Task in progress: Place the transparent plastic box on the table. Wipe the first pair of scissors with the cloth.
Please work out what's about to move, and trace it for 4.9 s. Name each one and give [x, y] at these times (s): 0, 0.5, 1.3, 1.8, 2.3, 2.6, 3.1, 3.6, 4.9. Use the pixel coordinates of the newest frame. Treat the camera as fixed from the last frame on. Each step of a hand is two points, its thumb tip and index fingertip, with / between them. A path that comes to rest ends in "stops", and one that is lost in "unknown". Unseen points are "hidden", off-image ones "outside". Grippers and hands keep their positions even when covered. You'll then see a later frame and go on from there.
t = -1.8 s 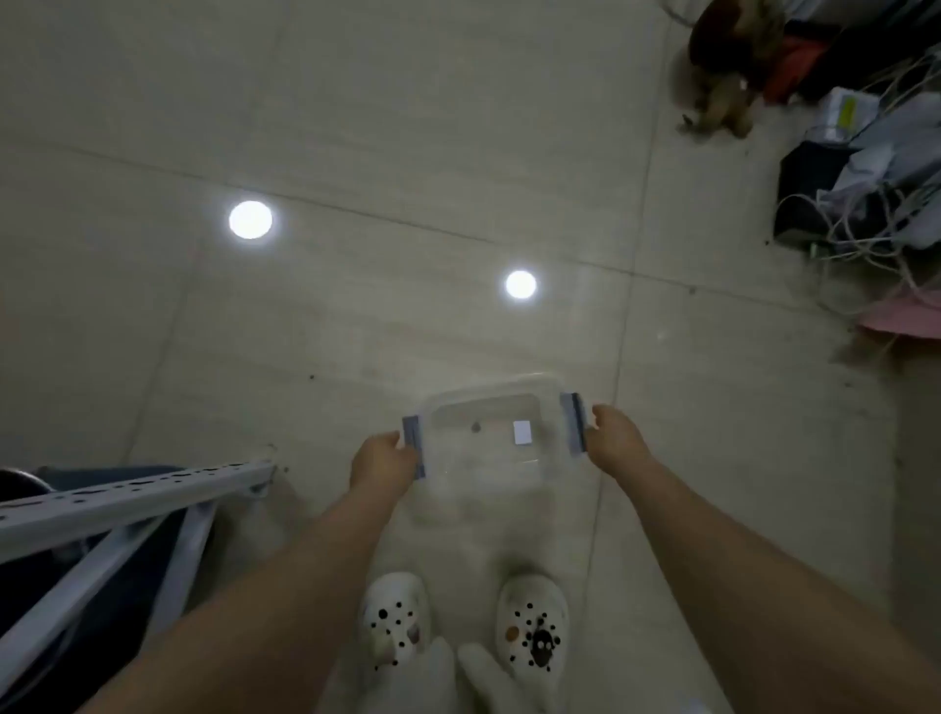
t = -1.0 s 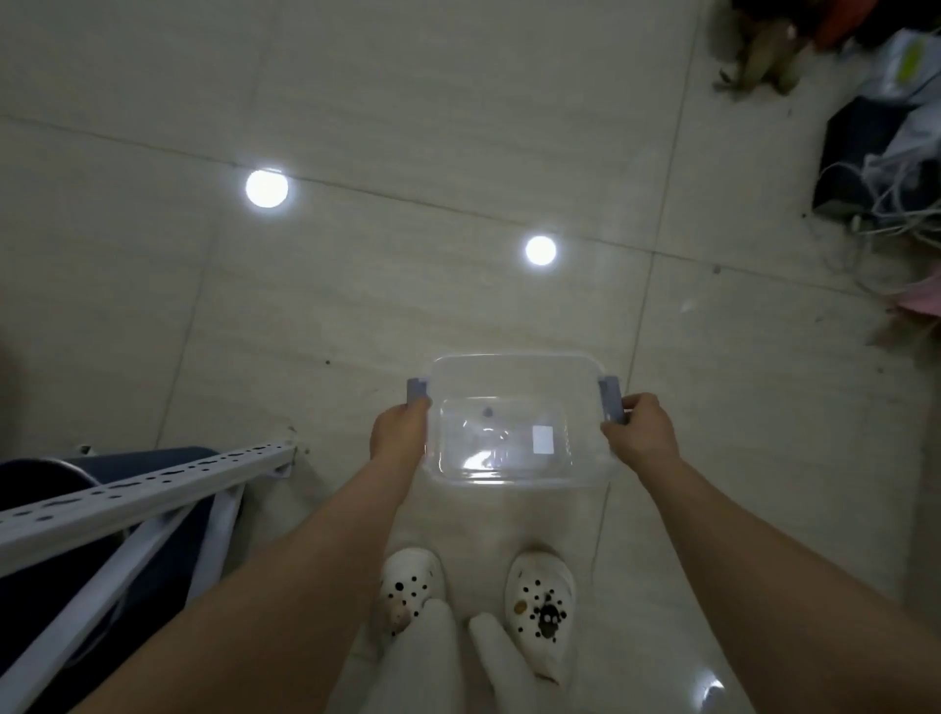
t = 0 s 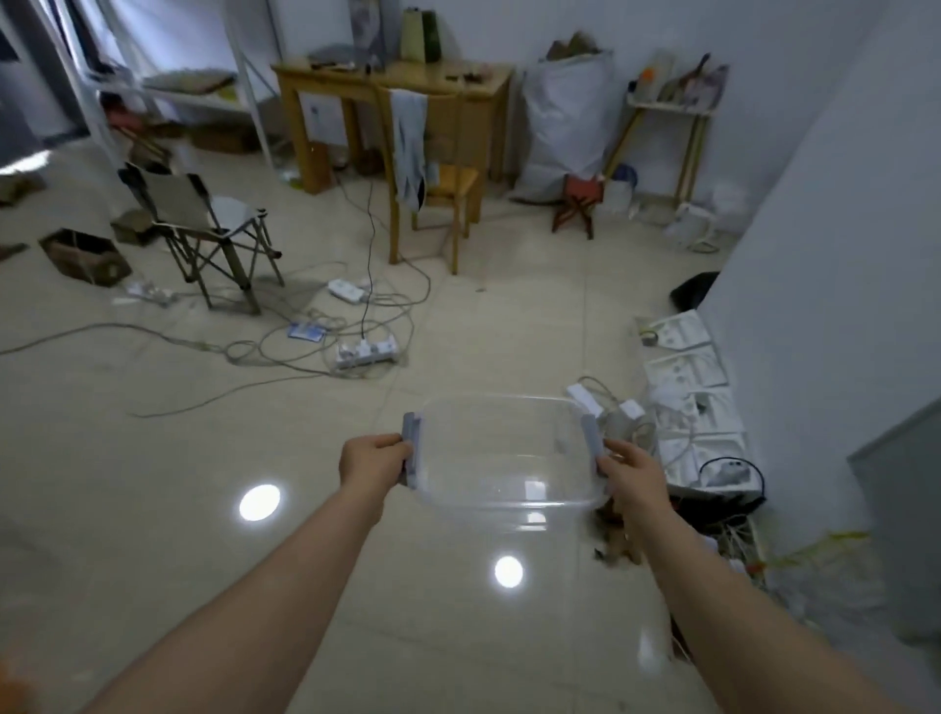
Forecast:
transparent plastic box with gray handles: [504, 459] [521, 278] [521, 155] [547, 117] [527, 85] [514, 72] [490, 58] [464, 46] [445, 62]
left hand: [407, 456]/[407, 455] [461, 250]/[455, 251] [482, 128]/[482, 126] [517, 93]/[515, 91] [501, 66]/[501, 66] [490, 56]/[489, 57] [473, 41]/[473, 41] [454, 30]/[454, 26] [443, 36]/[442, 32]
right hand: [596, 459]/[591, 452] [591, 266]/[593, 263] [561, 142]/[564, 143] [580, 105]/[581, 104] [554, 71]/[554, 69] [540, 54]/[540, 54] [512, 43]/[512, 42] [486, 35]/[485, 38] [469, 47]/[469, 42]

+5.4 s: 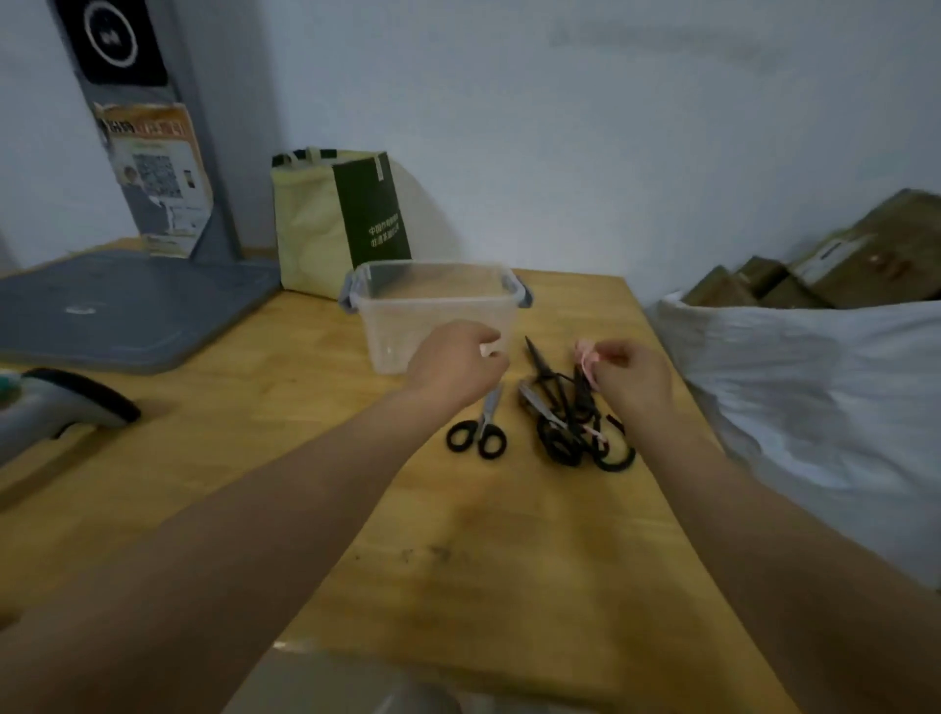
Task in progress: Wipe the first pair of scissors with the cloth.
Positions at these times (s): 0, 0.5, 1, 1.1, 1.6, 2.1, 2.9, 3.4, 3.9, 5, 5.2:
black-handled scissors with silver blades: [556, 424] [556, 424] [556, 424] [556, 424] [559, 428] [553, 422] [504, 365] [482, 375] [475, 369] [489, 380] [492, 377]
pink cloth: [588, 361] [588, 361] [586, 357] [588, 362] [606, 396] [601, 408] [620, 402] [620, 402] [573, 389] [506, 383] [503, 389]
left hand: [502, 350]/[497, 324] [503, 401]/[502, 405] [482, 385]/[481, 364] [483, 384]/[482, 366] [567, 415]/[535, 429] [547, 438]/[537, 422] [455, 376]/[454, 375] [499, 390]/[498, 387] [479, 389]/[486, 374] [488, 387]/[493, 378] [490, 389]/[493, 375]
right hand: [591, 349]/[592, 347] [637, 407]/[628, 386] [594, 357]/[581, 346] [606, 357]/[592, 355] [634, 360]/[603, 356] [620, 410]/[598, 395] [531, 390]/[523, 380] [510, 392]/[506, 382] [581, 355]/[577, 354] [507, 373]/[514, 362] [499, 384]/[503, 372]

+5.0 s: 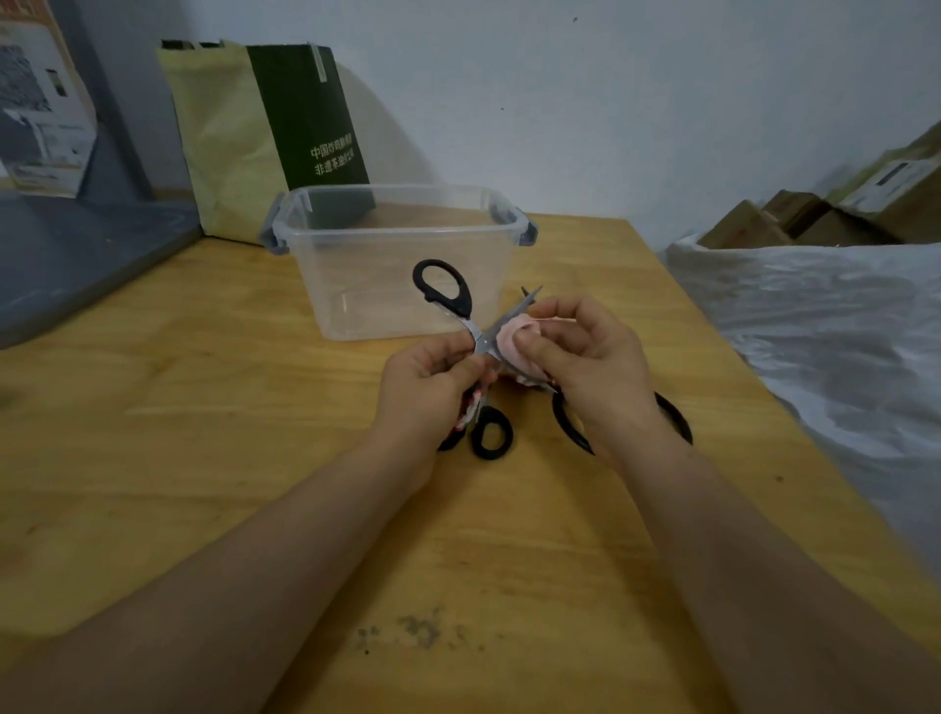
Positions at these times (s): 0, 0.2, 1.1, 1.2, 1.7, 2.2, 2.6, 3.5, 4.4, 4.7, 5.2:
black-handled scissors with silver blades: [484, 345] [487, 341] [496, 318] [495, 316] [498, 323] [496, 324] [500, 335] [499, 336] [495, 334] stops
pink cloth: [520, 349] [517, 360] [518, 355] [519, 356] [520, 369] [520, 380] [524, 380] [521, 383] [520, 392] [510, 392] [520, 395]
left hand: [486, 356]/[493, 343] [489, 358]/[492, 337] [499, 343]/[497, 307] [496, 344]/[489, 309] [501, 353]/[504, 319] [496, 353]/[502, 323] [502, 357]/[497, 329] [508, 364]/[516, 340] [495, 361]/[507, 340] [487, 356]/[491, 334] [493, 358]/[503, 336]
right hand: [514, 333]/[524, 317] [503, 350]/[510, 332] [499, 322]/[517, 312] [500, 321]/[520, 310] [494, 330]/[518, 323] [498, 336]/[504, 330] [506, 317]/[519, 321] [503, 319]/[500, 306] [491, 334]/[491, 330] [490, 339]/[488, 339] [493, 340]/[494, 337]

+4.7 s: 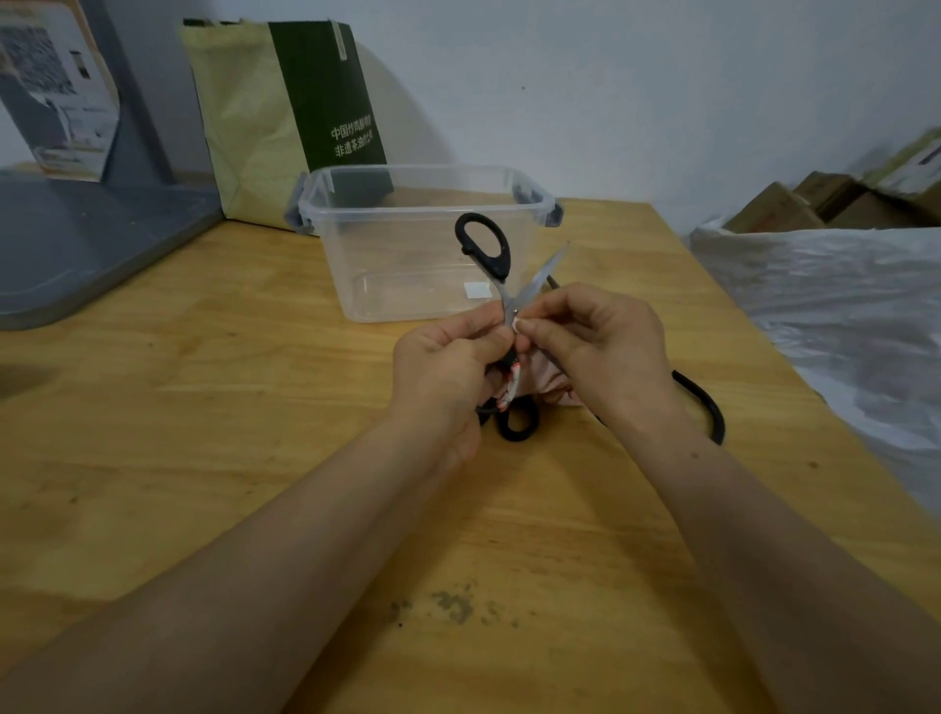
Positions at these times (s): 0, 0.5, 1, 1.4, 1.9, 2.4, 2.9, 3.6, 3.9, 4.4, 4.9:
pink cloth: [544, 371] [554, 374] [556, 369] [556, 365] [563, 365] [547, 374] [549, 381] [546, 380] stops
left hand: [515, 337]/[521, 314] [521, 339]/[533, 316] [520, 331]/[525, 305] [522, 334]/[524, 308] [525, 335]/[529, 311] [524, 324]/[525, 322] [517, 326]/[520, 321] [519, 324]/[521, 319] [507, 319]/[504, 317] [500, 314]/[497, 309] [506, 313]/[504, 308]
right hand: [518, 320]/[517, 319] [521, 321]/[524, 317] [535, 331]/[534, 316] [538, 300]/[541, 305] [543, 299]/[557, 312] [526, 319]/[531, 314] [524, 336]/[524, 329] [523, 328]/[526, 329] [524, 348]/[534, 343] [522, 340]/[531, 340] [523, 333]/[528, 331]

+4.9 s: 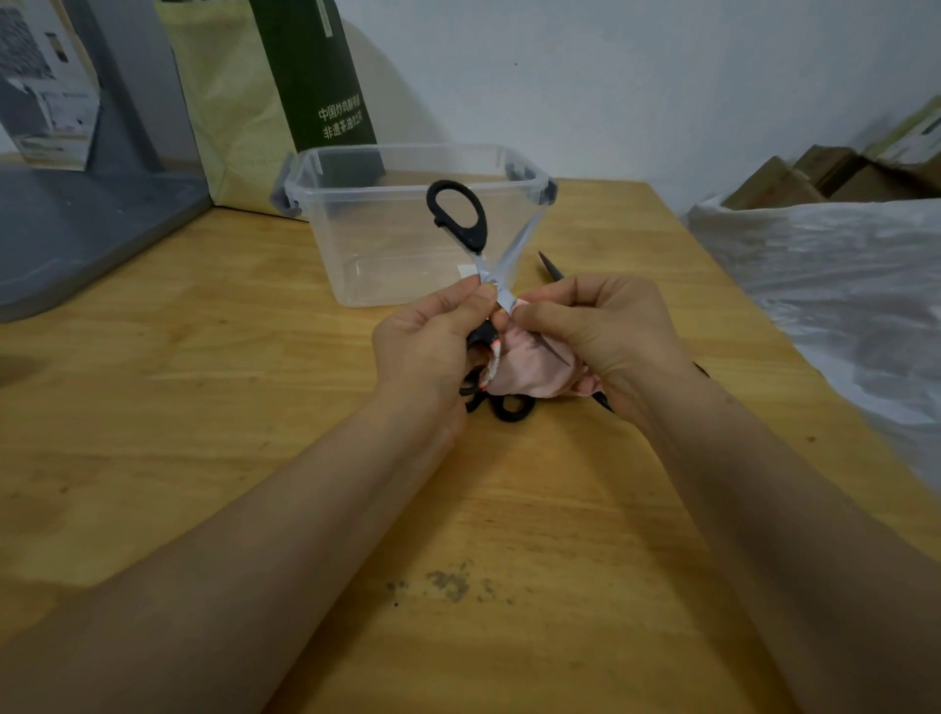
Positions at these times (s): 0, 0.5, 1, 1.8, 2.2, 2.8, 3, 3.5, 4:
black-handled scissors with silver blades: [493, 281] [488, 280] [475, 271] [459, 256] [519, 288] [530, 296] [522, 296] stops
pink cloth: [535, 358] [533, 360] [534, 362] [557, 350] [548, 328] [563, 320] [553, 333] [560, 333] [550, 324]
left hand: [498, 291]/[497, 286] [494, 289]/[490, 281] [479, 277]/[474, 271] [458, 271]/[456, 265] [515, 298]/[523, 289] [526, 307]/[538, 293] [522, 311]/[530, 298] stops
right hand: [517, 311]/[521, 309] [516, 314]/[521, 313] [511, 318]/[516, 315] [557, 305]/[557, 296] [546, 271]/[548, 273] [542, 281]/[599, 277] [526, 303]/[571, 291] [536, 290]/[555, 288] [534, 287]/[544, 284]

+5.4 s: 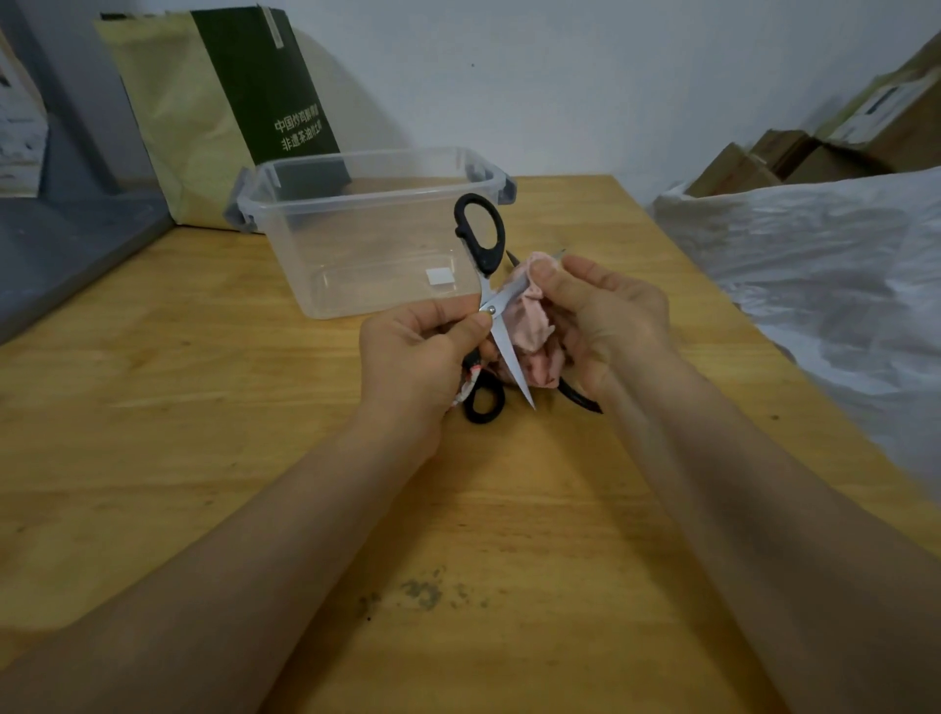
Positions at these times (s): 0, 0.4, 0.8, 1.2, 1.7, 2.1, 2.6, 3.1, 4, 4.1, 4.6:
black-handled scissors with silver blades: [490, 308] [488, 310] [486, 311] [481, 311] [480, 312] [479, 312] [481, 311] [473, 303] [484, 309] [484, 308] [470, 303]
pink cloth: [532, 321] [532, 321] [531, 323] [523, 325] [521, 327] [520, 330] [523, 325] [512, 341] [519, 325] [522, 323] [549, 320]
right hand: [527, 274]/[550, 265] [526, 274]/[544, 270] [525, 274]/[535, 277] [515, 281]/[522, 284] [516, 281]/[526, 280] [513, 281]/[518, 284] [523, 279]/[532, 280] [494, 304]/[502, 298] [514, 282]/[528, 286] [516, 275]/[537, 278] [564, 263]/[569, 255]

